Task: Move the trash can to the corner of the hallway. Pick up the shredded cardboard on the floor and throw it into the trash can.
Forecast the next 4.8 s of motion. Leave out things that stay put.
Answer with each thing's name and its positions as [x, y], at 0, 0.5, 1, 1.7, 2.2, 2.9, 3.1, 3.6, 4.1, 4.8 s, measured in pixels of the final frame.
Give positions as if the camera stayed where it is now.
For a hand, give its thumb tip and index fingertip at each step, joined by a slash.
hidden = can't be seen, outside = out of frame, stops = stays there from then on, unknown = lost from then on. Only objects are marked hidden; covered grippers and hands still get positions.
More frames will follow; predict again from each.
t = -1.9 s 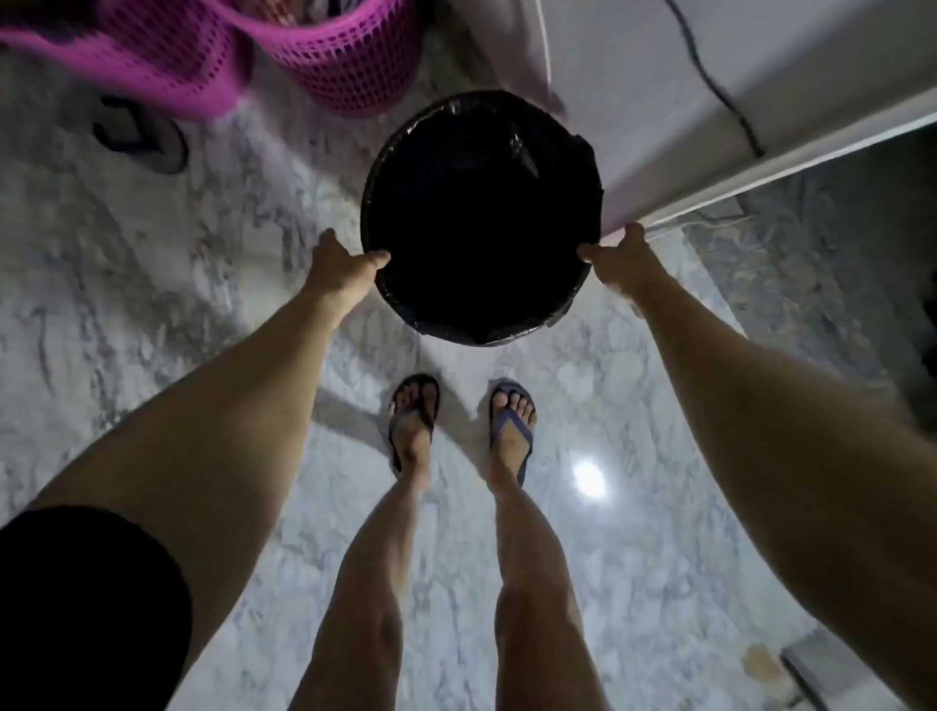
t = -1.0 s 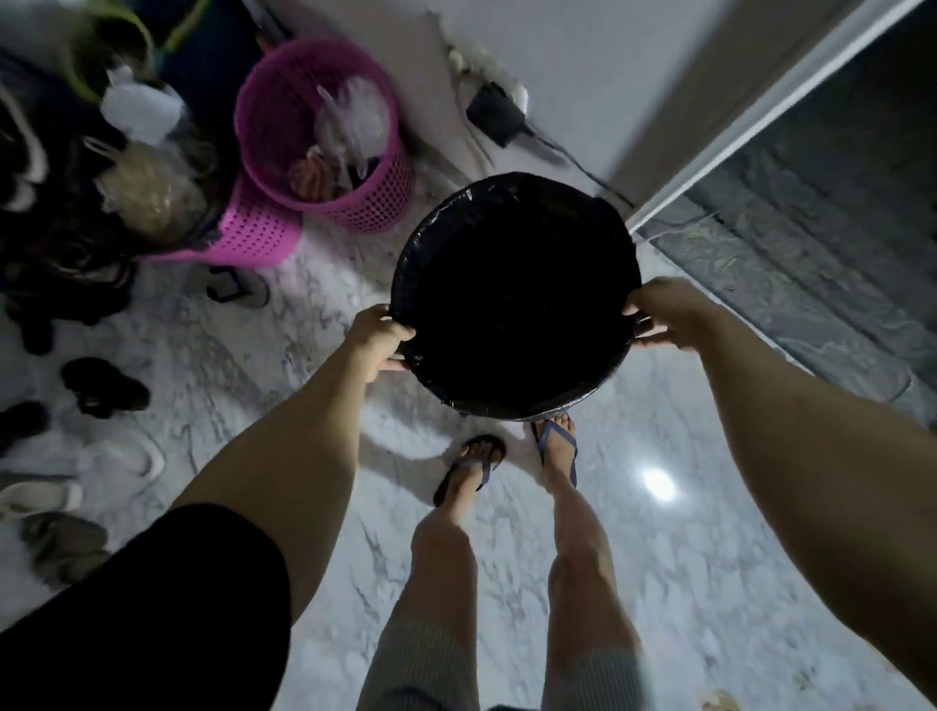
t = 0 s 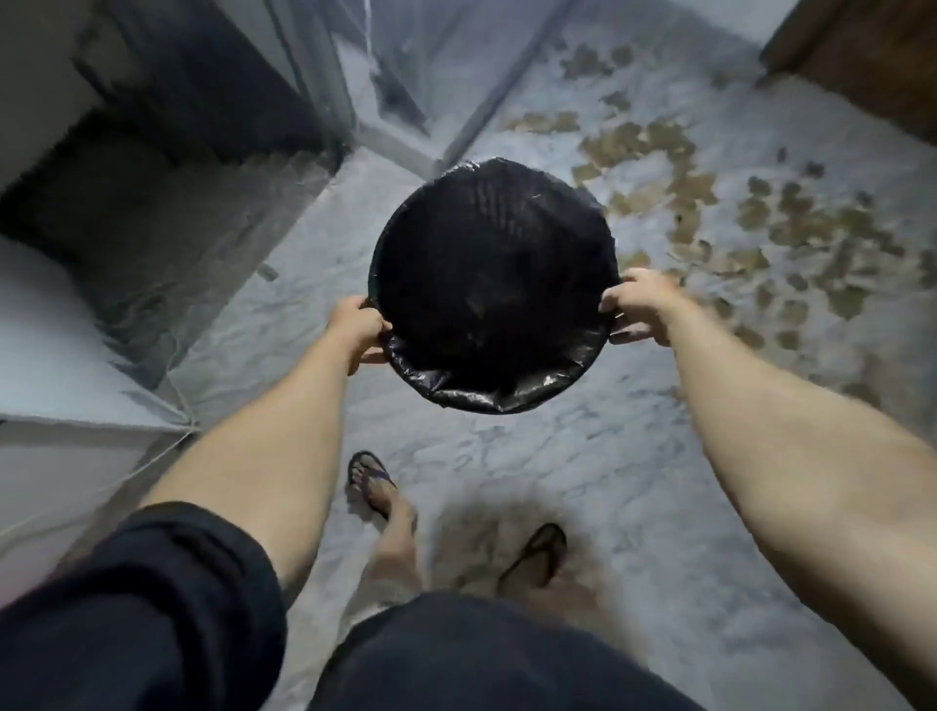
pink trash can with black liner: [493, 286] [892, 413] outside outside [872, 509] [867, 506] [876, 504] [869, 472] stops
bunch of brown cardboard scraps: hidden hidden hidden hidden hidden hidden hidden hidden [757, 373] [763, 349]
bunch of cardboard scraps with red label: hidden hidden hidden [826, 384] [826, 384] [826, 384] [826, 384] [826, 384] [821, 379] [806, 359]
left hand: [382, 335]/[392, 314] [862, 363]/[883, 365] outside outside outside [935, 431]/outside outside [848, 382]/[850, 367] [754, 374]/[760, 355] [760, 355]/[761, 340]
right hand: [608, 313]/[605, 299] outside outside outside outside outside outside outside [819, 382]/[825, 381] [796, 360]/[804, 358]

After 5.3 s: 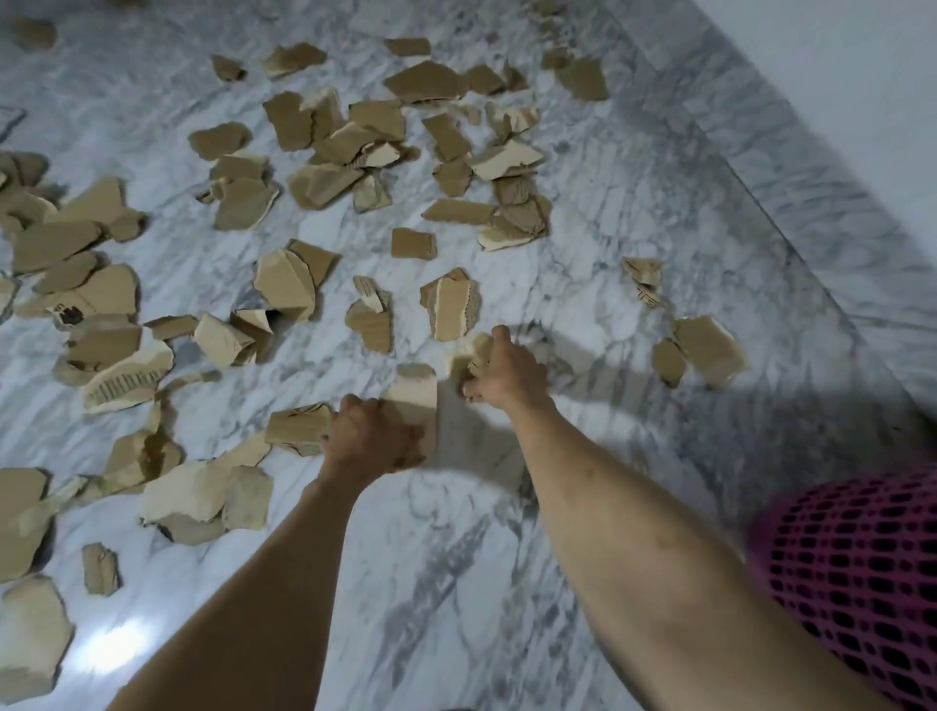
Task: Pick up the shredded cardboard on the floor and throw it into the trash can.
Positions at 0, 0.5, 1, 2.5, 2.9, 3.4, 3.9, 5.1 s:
bunch of brown cardboard scraps: [406, 416] [482, 302] [538, 310] [562, 325] [482, 289] [451, 238] [464, 259] [390, 256]
bunch of cardboard scraps with red label: [471, 361] [564, 336] [661, 350] [638, 326] [560, 289] [515, 241] [538, 240] [493, 245]
left hand: [431, 426]/[388, 419] [496, 316]/[463, 280] [545, 320]/[514, 289] [570, 338]/[555, 316] [489, 294]/[469, 281] [464, 237]/[454, 237] [466, 260]/[475, 263] [397, 255]/[386, 257]
right hand: [466, 389]/[492, 344] [545, 361]/[563, 352] [645, 365]/[663, 354] [628, 338]/[645, 331] [565, 286]/[572, 294] [487, 247]/[495, 247] [516, 231]/[516, 236] [483, 254]/[512, 236]

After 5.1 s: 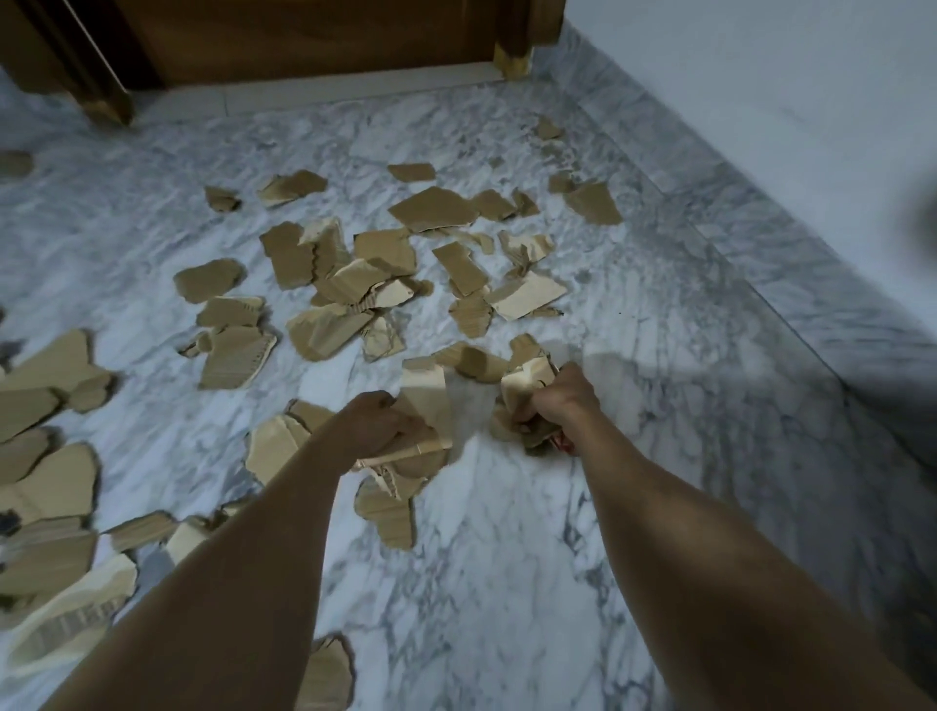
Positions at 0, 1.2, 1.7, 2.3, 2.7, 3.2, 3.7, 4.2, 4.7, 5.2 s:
bunch of brown cardboard scraps: [413, 428] [398, 528] [336, 442] [158, 499] [215, 589] [196, 536] [213, 474] [333, 354] [454, 274] [484, 313]
bunch of cardboard scraps with red label: [527, 399] [455, 392] [434, 391] [306, 410] [276, 469] [289, 444] [321, 427] [449, 343] [518, 290] [537, 310]
left hand: [421, 425]/[407, 424] [389, 520]/[384, 470] [336, 441]/[307, 424] [159, 485]/[141, 473] [224, 583]/[193, 540] [193, 542]/[158, 487] [231, 477]/[204, 451] [346, 342]/[339, 341] [485, 273]/[467, 278] [497, 311]/[461, 296]
right hand: [518, 413]/[546, 385] [461, 416]/[478, 354] [443, 399]/[452, 372] [291, 443]/[309, 394] [295, 475]/[287, 420] [296, 475]/[307, 388] [316, 456]/[326, 404] [423, 356]/[447, 332] [495, 301]/[505, 288] [523, 305]/[554, 275]

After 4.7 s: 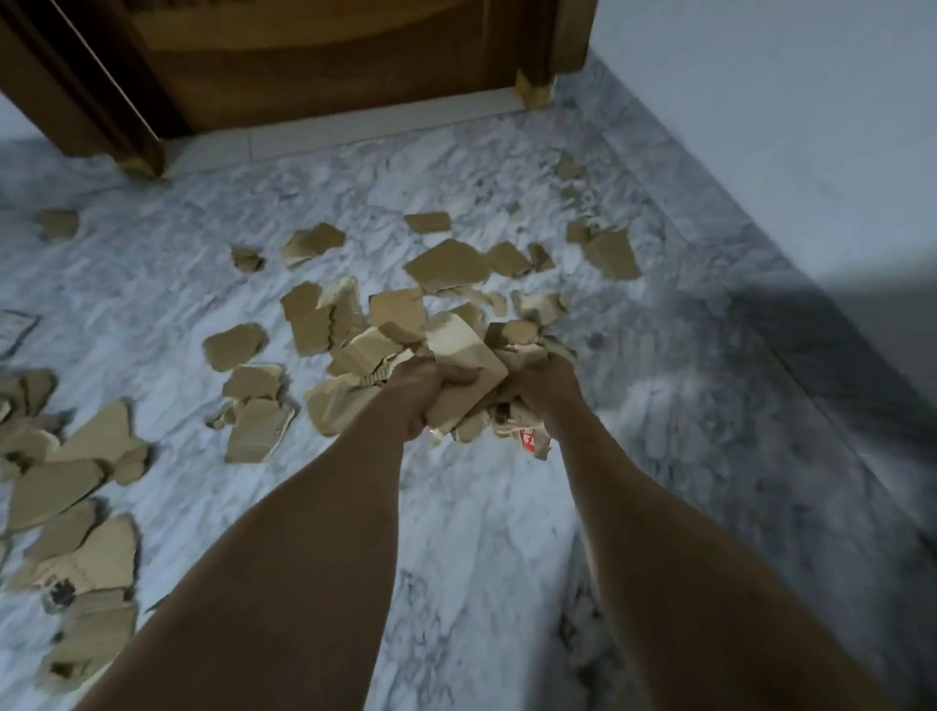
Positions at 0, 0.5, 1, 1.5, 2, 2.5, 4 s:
bunch of brown cardboard scraps: [457, 374] [493, 382] [470, 375] [479, 332] [488, 335] [488, 341] [574, 389]
bunch of cardboard scraps with red label: [523, 381] [546, 379] [606, 324] [552, 391] [548, 382] [539, 332] hidden
left hand: [486, 380]/[471, 371] [506, 383]/[472, 362] [487, 379]/[476, 373] [491, 342]/[464, 316] [496, 349]/[455, 301] [500, 353]/[461, 321] [583, 400]/[565, 394]
right hand: [498, 397]/[510, 374] [531, 378]/[565, 340] [589, 321]/[605, 298] [538, 400]/[578, 353] [531, 391]/[565, 363] [529, 322]/[536, 279] unknown

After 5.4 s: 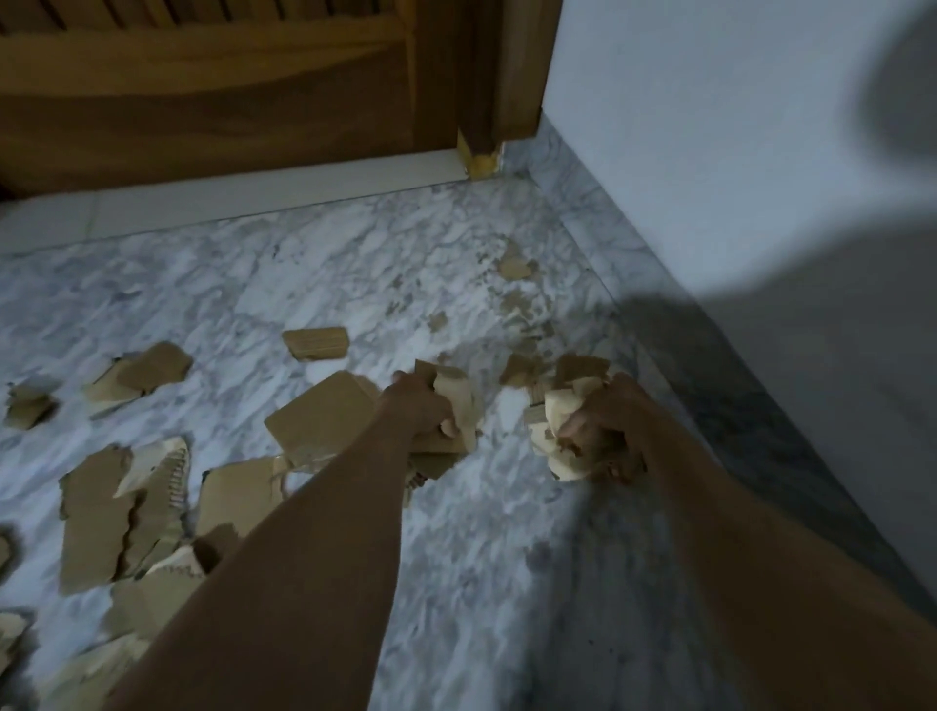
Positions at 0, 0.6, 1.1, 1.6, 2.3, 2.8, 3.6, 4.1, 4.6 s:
bunch of brown cardboard scraps: [442, 418] [359, 386] [348, 418] [310, 412] [228, 480] [262, 514] [326, 339] [371, 321] [347, 344]
bunch of cardboard scraps with red label: [577, 421] [510, 399] [508, 408] [498, 416] [418, 439] [440, 413] [435, 314] [522, 276] [513, 291]
left hand: [461, 431]/[429, 392] [386, 388]/[361, 379] [362, 416]/[329, 405] [323, 399]/[308, 393] [250, 469]/[238, 462] [284, 503]/[258, 495] [345, 302]/[299, 296] [387, 292]/[371, 301] [370, 306]/[341, 323]
right hand: [554, 428]/[592, 393] [483, 424]/[511, 367] [493, 421]/[530, 374] [467, 429]/[505, 384] [400, 456]/[446, 378] [392, 430]/[442, 374] [403, 301]/[447, 309] [497, 273]/[522, 254] [493, 292]/[523, 270]

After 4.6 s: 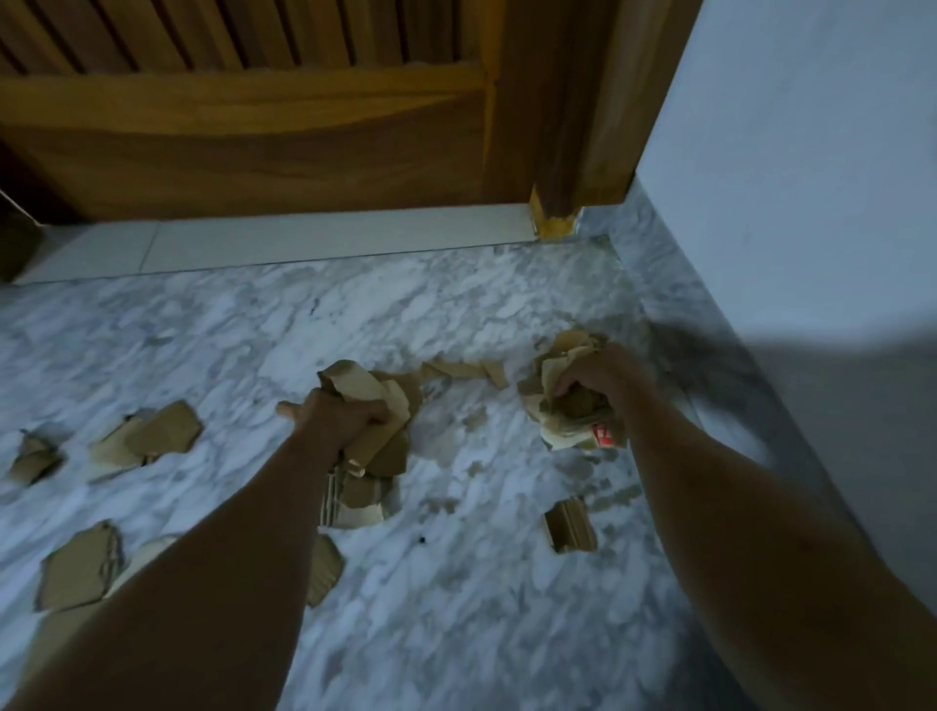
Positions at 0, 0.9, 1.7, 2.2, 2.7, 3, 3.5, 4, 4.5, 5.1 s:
bunch of brown cardboard scraps: [366, 437] [373, 462] [142, 507] [99, 561] [44, 631] outside outside outside outside outside
bunch of cardboard scraps with red label: [571, 391] [549, 549] [359, 507] [296, 524] [228, 542] [303, 569] [300, 613] [152, 660] [131, 684] outside
left hand: [397, 402]/[367, 403] [401, 435]/[336, 422] [144, 461]/[127, 473] unknown
right hand: [547, 394]/[586, 364] [525, 551]/[594, 497] [320, 506]/[353, 465] unknown

